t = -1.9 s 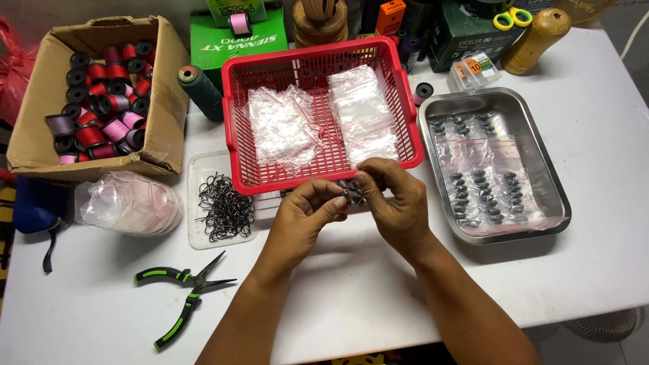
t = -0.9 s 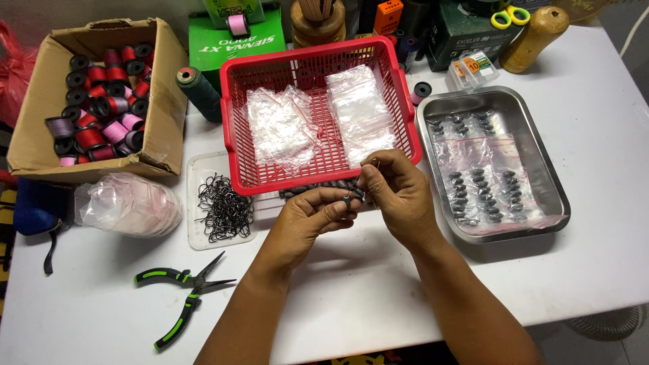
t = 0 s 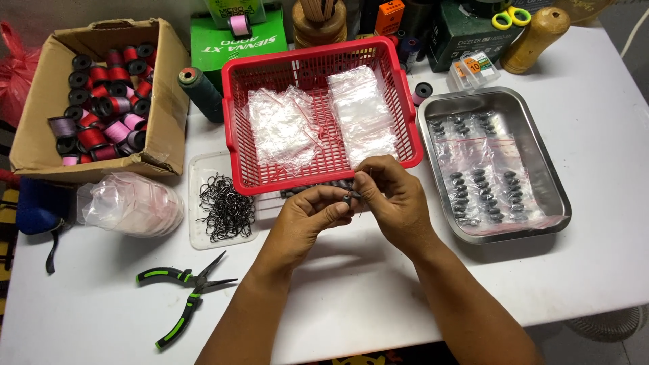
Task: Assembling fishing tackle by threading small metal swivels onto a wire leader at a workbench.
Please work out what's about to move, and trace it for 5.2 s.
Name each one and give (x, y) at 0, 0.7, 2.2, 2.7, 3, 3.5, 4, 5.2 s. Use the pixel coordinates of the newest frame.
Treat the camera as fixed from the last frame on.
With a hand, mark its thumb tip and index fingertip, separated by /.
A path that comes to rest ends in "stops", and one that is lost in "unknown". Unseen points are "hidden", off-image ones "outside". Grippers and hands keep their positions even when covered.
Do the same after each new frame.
right hand: (358, 175)/(356, 174) (349, 181)/(346, 182) (360, 174)/(358, 177) (352, 181)/(353, 180) (354, 177)/(352, 174) (352, 180)/(346, 174) (352, 183)/(348, 181) (355, 176)/(353, 179)

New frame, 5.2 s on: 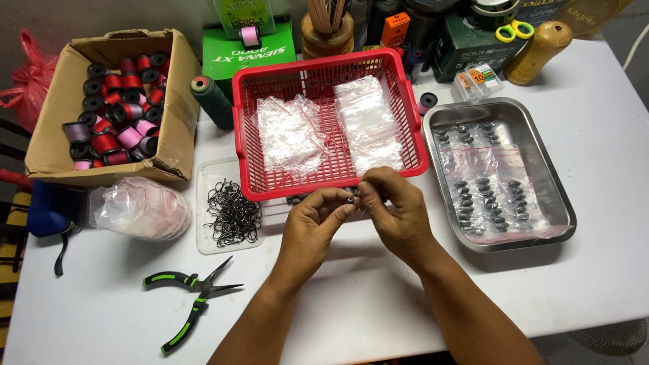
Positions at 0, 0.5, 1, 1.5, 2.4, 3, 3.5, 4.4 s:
right hand: (361, 182)/(359, 185) (367, 180)/(363, 185) (370, 182)/(362, 188) (361, 184)/(360, 188) (369, 181)/(364, 186) (369, 182)/(361, 185) (347, 194)/(350, 197) (357, 181)/(355, 189)

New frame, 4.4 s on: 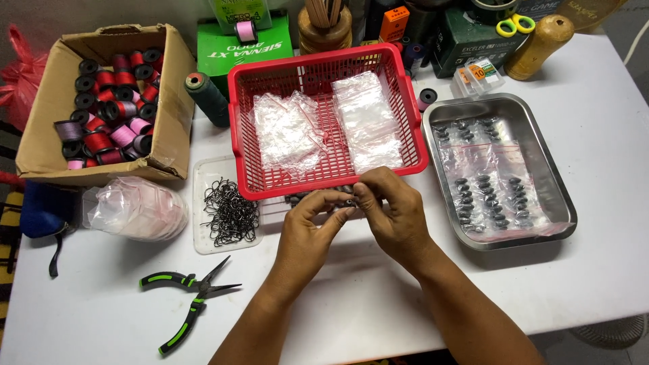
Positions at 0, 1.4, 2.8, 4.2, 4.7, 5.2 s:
right hand: (357, 180)/(355, 188) (351, 188)/(349, 193) (348, 190)/(346, 194) (352, 187)/(350, 195) (345, 194)/(345, 198) (347, 192)/(347, 197)

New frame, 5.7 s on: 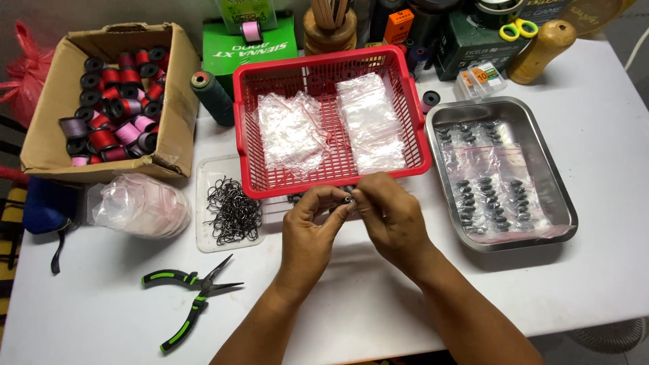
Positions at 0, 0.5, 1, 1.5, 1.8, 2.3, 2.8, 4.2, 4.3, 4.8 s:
small dark oval sinker: (348, 200) (346, 200) (343, 199) (346, 194) (345, 193) (336, 193) hidden (342, 200) stops
thin wire leader: (354, 195) (356, 192) (358, 191) (383, 181) (380, 182) (373, 183) (374, 183) (371, 184) (371, 184) (384, 180)
left hand: (352, 205)/(347, 196) (352, 206)/(343, 198) (353, 203)/(341, 199) (353, 202)/(344, 193) (350, 199)/(347, 185) (332, 186)/(334, 187) (333, 185)/(333, 194) (346, 201)/(339, 195) stops
right hand: (355, 190)/(353, 195) (361, 188)/(357, 192) (369, 186)/(362, 190) (412, 177)/(403, 191) (409, 177)/(402, 191) (398, 177)/(393, 190) (398, 177)/(390, 188) (393, 174)/(385, 179) stops

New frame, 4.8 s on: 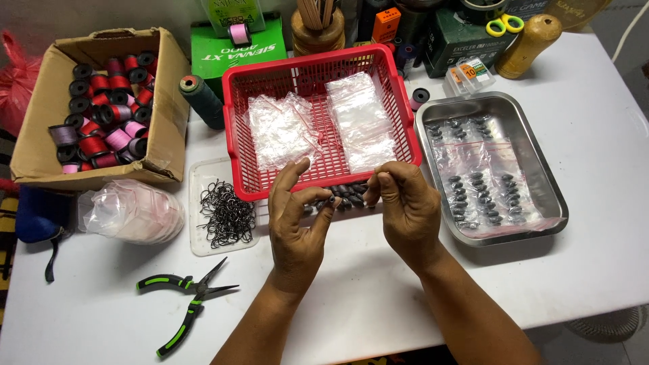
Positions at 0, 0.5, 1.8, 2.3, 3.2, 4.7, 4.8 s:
small dark oval sinker: (332, 199) (337, 196) (345, 199) (344, 200) (347, 199) stops
thin wire leader: (373, 178) (357, 189) (350, 195) (348, 197) (360, 192) (360, 214) (364, 208)
left hand: (336, 200)/(328, 193) (343, 200)/(336, 194) (349, 209)/(342, 200) (350, 208)/(342, 200) (346, 201)/(352, 195) (345, 200)/(353, 199) (345, 202)/(355, 201)
right hand: (385, 175)/(375, 175) (372, 185)/(362, 184) (348, 185)/(346, 194) (345, 191)/(343, 197) (365, 177)/(361, 183) (355, 183)/(353, 187) (369, 175)/(365, 177)

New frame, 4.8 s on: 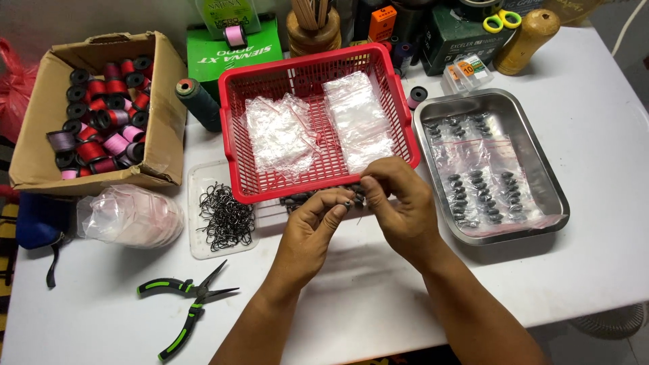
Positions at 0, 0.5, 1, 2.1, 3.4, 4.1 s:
small dark oval sinker: (347, 204) (331, 196) (314, 188) (313, 189) (298, 189) (285, 184)
thin wire leader: (361, 209) (408, 162) (418, 147) (393, 168) hidden hidden
left hand: (342, 203)/(352, 201) (328, 196)/(335, 190) (313, 192)/(314, 182) (319, 193)/(311, 185) (309, 190)/(297, 186) (295, 185)/(284, 181)
right hand: (365, 176)/(361, 177) (426, 148)/(415, 155) (429, 133)/(422, 135) (397, 150)/(401, 159) (347, 191)/(351, 177) (349, 185)/(355, 178)

